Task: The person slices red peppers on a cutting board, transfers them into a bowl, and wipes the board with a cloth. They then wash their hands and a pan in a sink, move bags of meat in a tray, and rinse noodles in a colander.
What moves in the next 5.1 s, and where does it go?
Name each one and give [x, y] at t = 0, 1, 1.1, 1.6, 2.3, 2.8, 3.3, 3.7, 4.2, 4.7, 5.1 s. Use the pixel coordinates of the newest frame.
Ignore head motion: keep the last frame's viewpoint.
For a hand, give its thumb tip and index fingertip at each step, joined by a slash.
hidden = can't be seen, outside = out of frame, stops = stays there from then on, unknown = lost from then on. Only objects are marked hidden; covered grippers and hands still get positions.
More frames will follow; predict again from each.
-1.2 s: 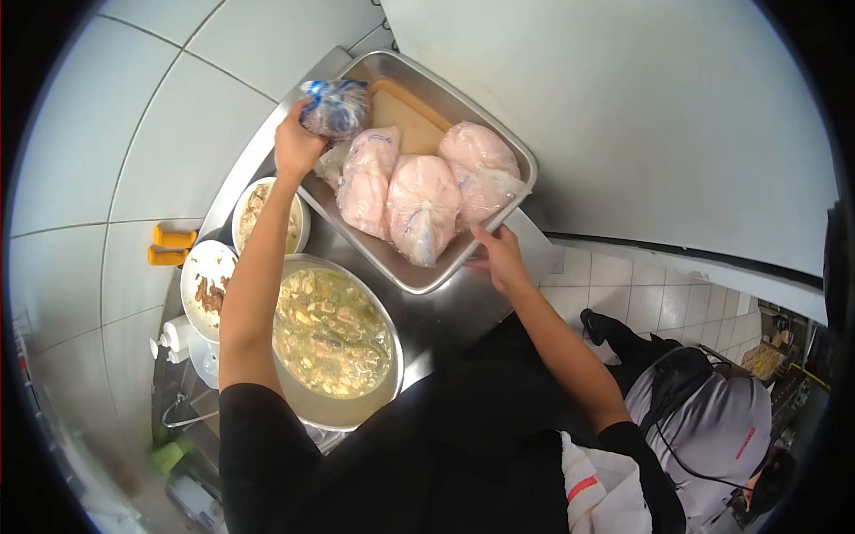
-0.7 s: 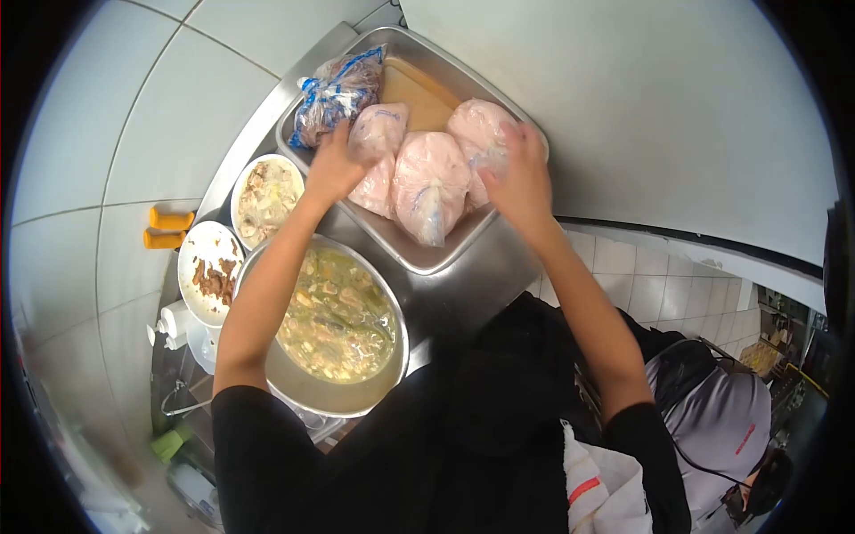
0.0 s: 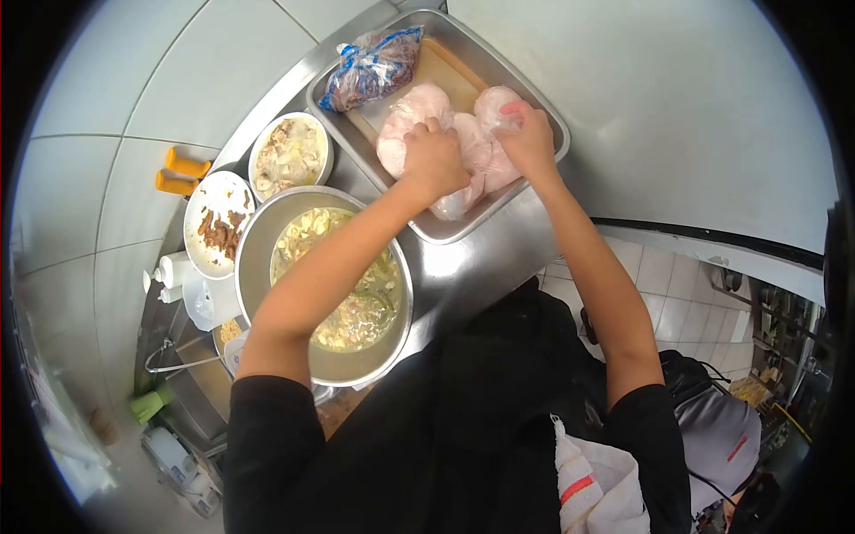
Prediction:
clear bag of raw chicken: [407, 127] [402, 123] [414, 130] [435, 126] [405, 120] [409, 116] hidden hidden hidden hidden hidden
clear bag of raw chicken: [462, 163] [446, 156] [446, 156] [446, 156] [446, 156] [446, 156] hidden hidden hidden hidden hidden
left hand: [454, 161]/[446, 138] [414, 128]/[413, 110] [416, 125]/[418, 107] [434, 130]/[444, 112] [463, 290]/[434, 226] [397, 430]/[389, 418] [372, 456]/[369, 451] [293, 475]/[290, 472] [213, 452]/[211, 449] [232, 355]/[235, 351] [221, 363]/[219, 356]
right hand: [500, 132]/[502, 112] [498, 138]/[499, 114] [492, 140]/[496, 123] [431, 164]/[441, 123] [450, 117]/[441, 101] [435, 119]/[426, 106] [163, 377]/[147, 340] [183, 419]/[184, 413] [218, 350]/[218, 344] [240, 334]/[243, 317] [226, 355]/[225, 344]

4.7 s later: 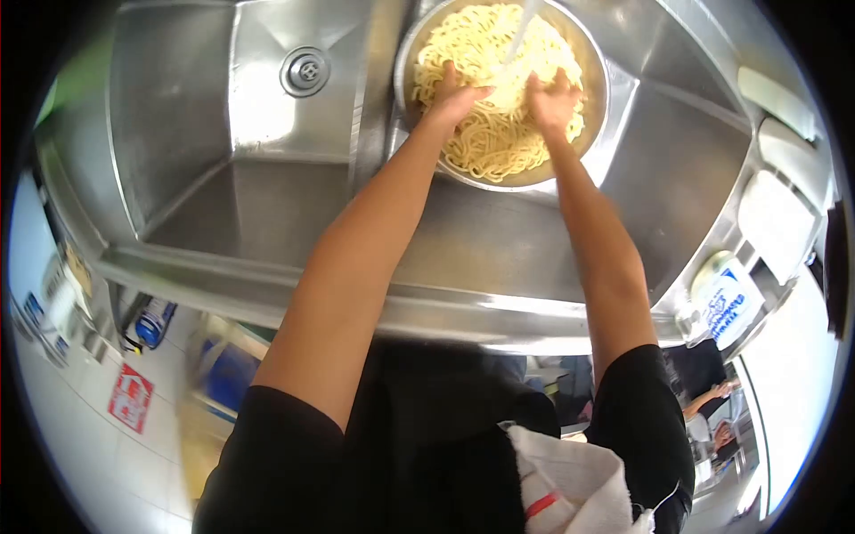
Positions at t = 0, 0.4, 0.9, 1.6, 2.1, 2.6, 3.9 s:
yellow noodles: [498, 91] [521, 84] [508, 91] [508, 84] [518, 88] [495, 85] [508, 108]
left hand: [492, 91]/[448, 69] [486, 89]/[484, 63] [472, 69]/[468, 48] [464, 62]/[448, 33] [494, 70]/[492, 50] [482, 50]/[455, 21] [448, 85]/[445, 84]
right hand: [527, 75]/[564, 70] [509, 87]/[516, 63] [547, 92]/[540, 72] [475, 104]/[474, 80] [489, 87]/[499, 71] [525, 57]/[560, 52] [497, 84]/[498, 89]

